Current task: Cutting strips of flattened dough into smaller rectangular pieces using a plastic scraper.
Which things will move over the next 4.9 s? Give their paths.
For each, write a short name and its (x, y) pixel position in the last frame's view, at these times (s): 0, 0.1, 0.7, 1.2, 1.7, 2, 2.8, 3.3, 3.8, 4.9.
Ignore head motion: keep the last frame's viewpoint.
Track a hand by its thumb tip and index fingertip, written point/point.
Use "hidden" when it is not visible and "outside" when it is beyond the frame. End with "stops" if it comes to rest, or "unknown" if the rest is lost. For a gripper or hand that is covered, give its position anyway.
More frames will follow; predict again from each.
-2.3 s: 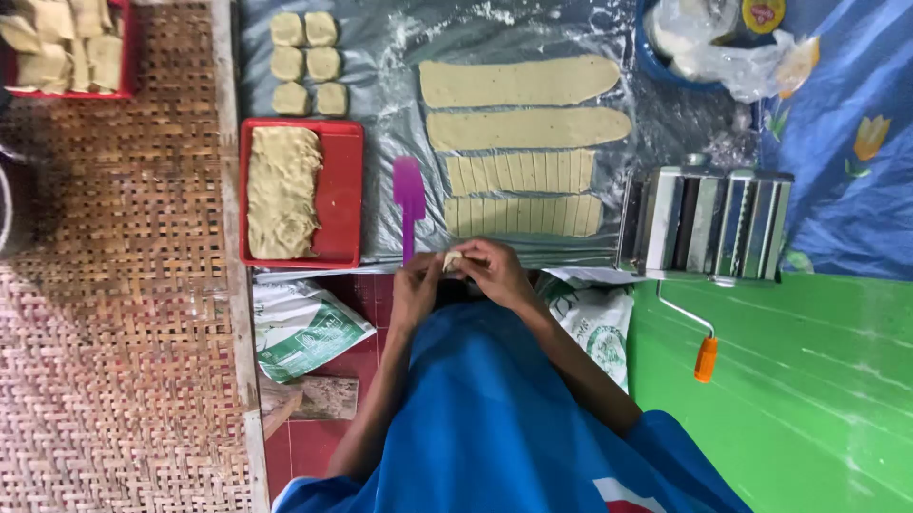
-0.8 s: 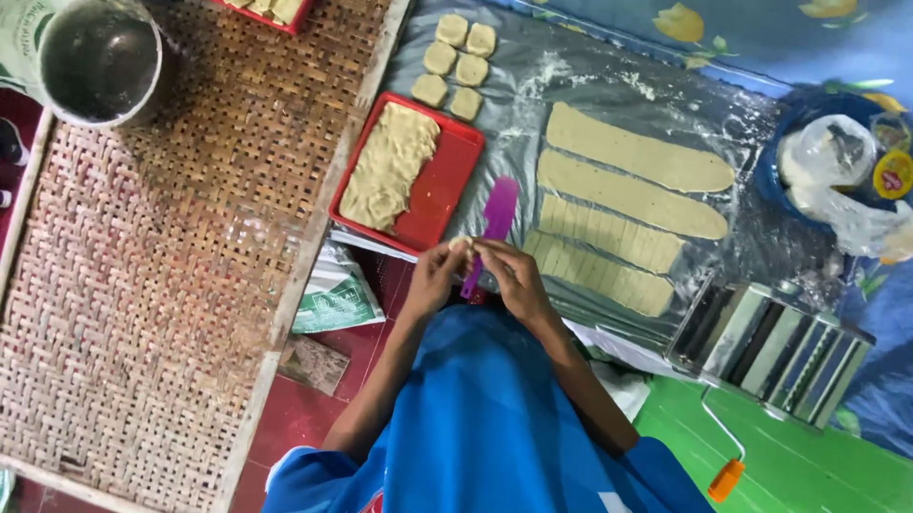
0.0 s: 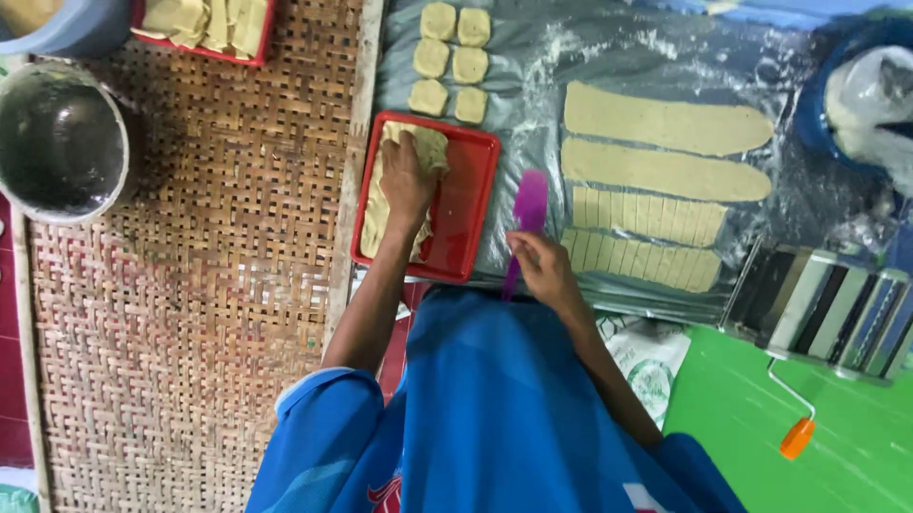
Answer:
purple plastic scraper: (526, 224) (526, 224) (520, 223) (543, 216) (562, 185) (557, 186) (551, 215) (552, 253) (535, 237) (565, 211)
left hand: (441, 171)/(412, 143) (436, 175)/(407, 133) (423, 170)/(416, 150) (432, 166)/(414, 154) (545, 180)/(552, 169) (546, 180)/(553, 155) (548, 176)/(553, 154) (548, 171)/(548, 164) (389, 166)/(388, 158) (394, 169)/(389, 169)
right hand: (507, 246)/(503, 234) (508, 240)/(500, 231) (497, 243)/(521, 245) (534, 238)/(535, 237) (557, 201)/(563, 203) (550, 208)/(561, 203) (542, 241)/(552, 239) (550, 268)/(554, 266) (533, 252)/(535, 265) (561, 226)/(557, 239)

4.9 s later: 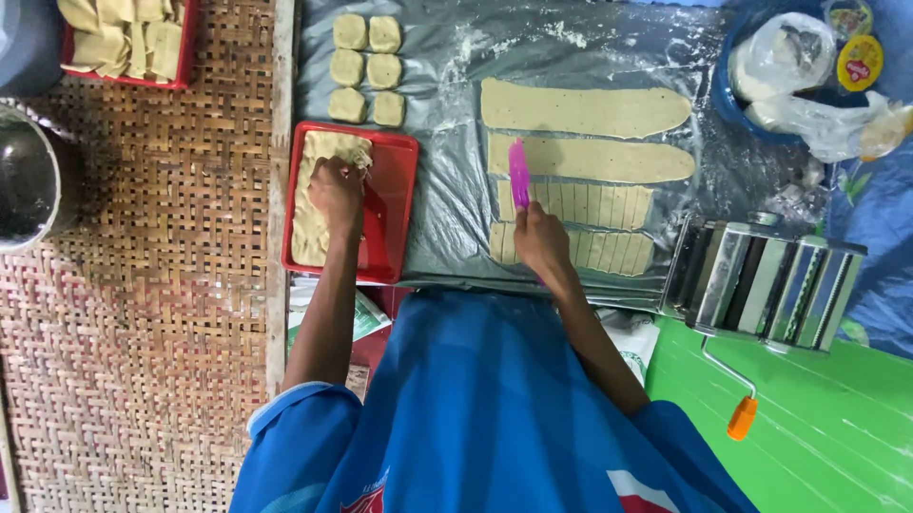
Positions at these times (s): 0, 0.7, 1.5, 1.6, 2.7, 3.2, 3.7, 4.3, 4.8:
purple plastic scraper: (521, 195) (503, 172) (500, 184) (500, 181) (506, 216) (516, 197) (518, 189) (516, 182) (514, 190)
left hand: (355, 171)/(350, 171) (464, 179)/(468, 169) (487, 169)/(494, 144) (487, 167)/(494, 144) (493, 172)/(492, 141) (488, 177)/(488, 149) (504, 193)/(507, 162) stops
right hand: (516, 209)/(516, 223) (501, 186)/(508, 194) (489, 199)/(501, 202) (489, 199)/(500, 203) (499, 230)/(506, 238) (512, 208)/(515, 220) (513, 201)/(517, 213) (504, 200)/(513, 208) (500, 207)/(510, 215)

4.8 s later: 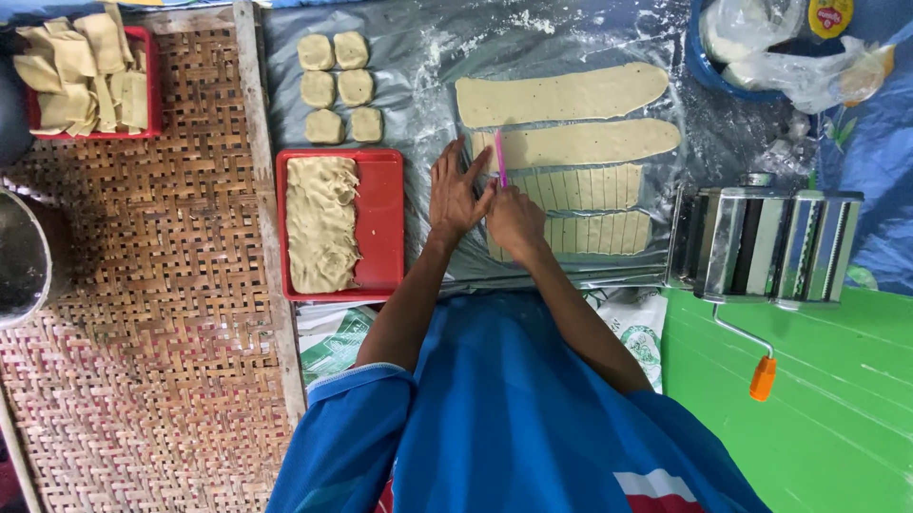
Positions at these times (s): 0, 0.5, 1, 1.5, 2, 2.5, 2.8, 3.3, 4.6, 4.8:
purple plastic scraper: (504, 178) (510, 202) (509, 202) (516, 174) (515, 169) (515, 170) (517, 190) (521, 205) (524, 177) (530, 174)
left hand: (495, 183)/(489, 152) (495, 182)/(489, 151) (493, 183)/(489, 155) (504, 193)/(503, 154) (506, 198)/(504, 156) (504, 198)/(503, 156) (505, 196)/(503, 157) (505, 194)/(503, 161) (500, 204)/(499, 167) (506, 203)/(504, 165)
right hand: (492, 198)/(504, 204) (502, 224)/(515, 230) (502, 224)/(513, 227) (509, 193)/(515, 202) (506, 193)/(516, 197) (508, 188)/(519, 197) (508, 208)/(521, 214) (513, 226)/(522, 235) (524, 191)/(530, 198) (525, 192)/(534, 200)

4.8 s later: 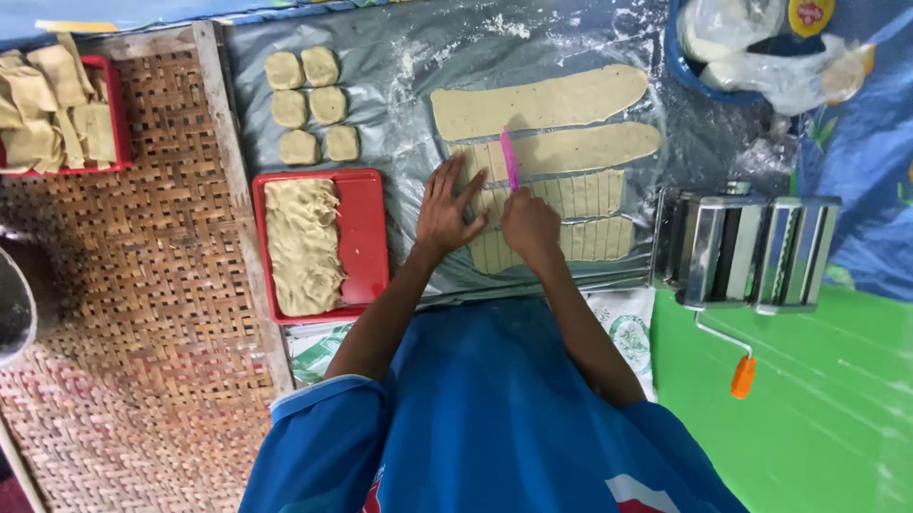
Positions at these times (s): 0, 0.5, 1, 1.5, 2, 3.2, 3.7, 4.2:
purple plastic scraper: (514, 180) (517, 180) (521, 198) (525, 211) (523, 194) (532, 183) (539, 213) (533, 189)
left hand: (490, 211)/(486, 174) (491, 205)/(479, 168) (493, 201)/(482, 163) (493, 208)/(483, 169) (514, 195)/(509, 159) (523, 202)/(517, 161) (526, 203)/(518, 164) (525, 207)/(519, 169)
right hand: (509, 199)/(519, 206) (517, 197)/(523, 204) (514, 216)/(525, 223) (521, 226)/(525, 238) (522, 206)/(526, 216) (526, 200)/(536, 202) (535, 231)/(542, 238) (531, 203)/(536, 211)

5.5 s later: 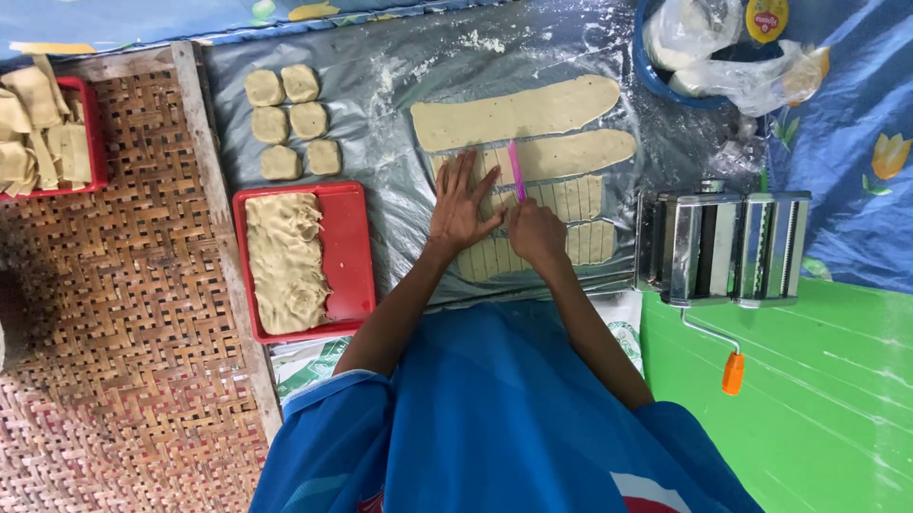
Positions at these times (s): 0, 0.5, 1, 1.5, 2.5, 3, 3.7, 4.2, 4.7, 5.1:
purple plastic scraper: (519, 191) (528, 219) (526, 189) (533, 186) (536, 212) (537, 208) (550, 182) (546, 180) (546, 190) (551, 213)
right hand: (517, 203)/(523, 215) (526, 234)/(534, 247) (521, 202)/(529, 211) (532, 198)/(538, 210) (532, 229)/(539, 242) (535, 221)/(540, 236) (551, 192)/(554, 200) (546, 193)/(551, 201) (545, 203)/(550, 217) (550, 225)/(555, 236)

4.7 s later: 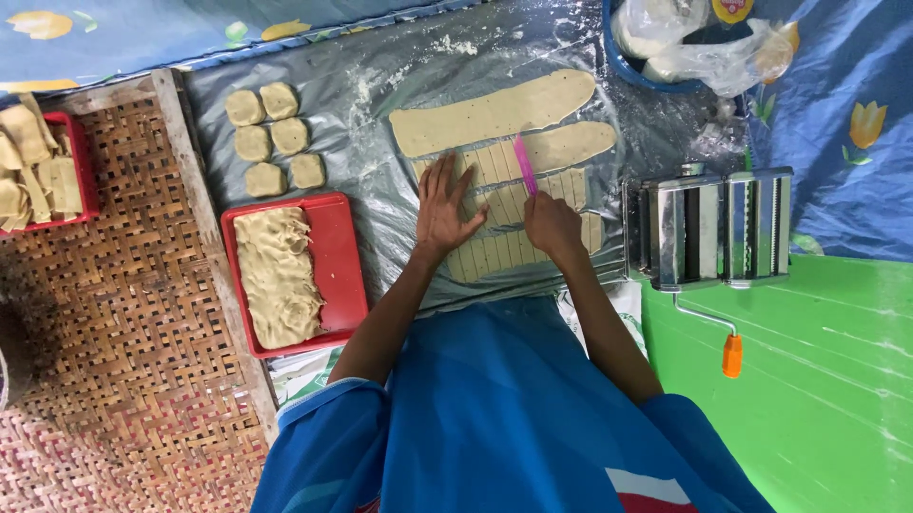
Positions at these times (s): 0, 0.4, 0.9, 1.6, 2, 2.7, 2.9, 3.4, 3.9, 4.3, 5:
purple plastic scraper: (529, 184) (535, 206) (528, 188) (527, 185) (533, 195) (541, 172) (542, 166) (539, 166) (540, 175) (547, 196) (542, 181)
left hand: (489, 208)/(474, 169) (488, 207)/(474, 169) (491, 208)/(479, 172) (512, 188)/(507, 153) (511, 184)/(506, 154) (524, 184)/(520, 153) (524, 179)/(518, 145) stops
right hand: (528, 196)/(536, 210) (534, 217)/(541, 228) (527, 197)/(531, 210) (522, 206)/(529, 216) (530, 210)/(536, 221) (540, 184)/(546, 196) (543, 178)/(547, 191) (538, 177)/(542, 193) (539, 186)/(543, 202) (549, 208)/(549, 222) (540, 195)/(545, 209)

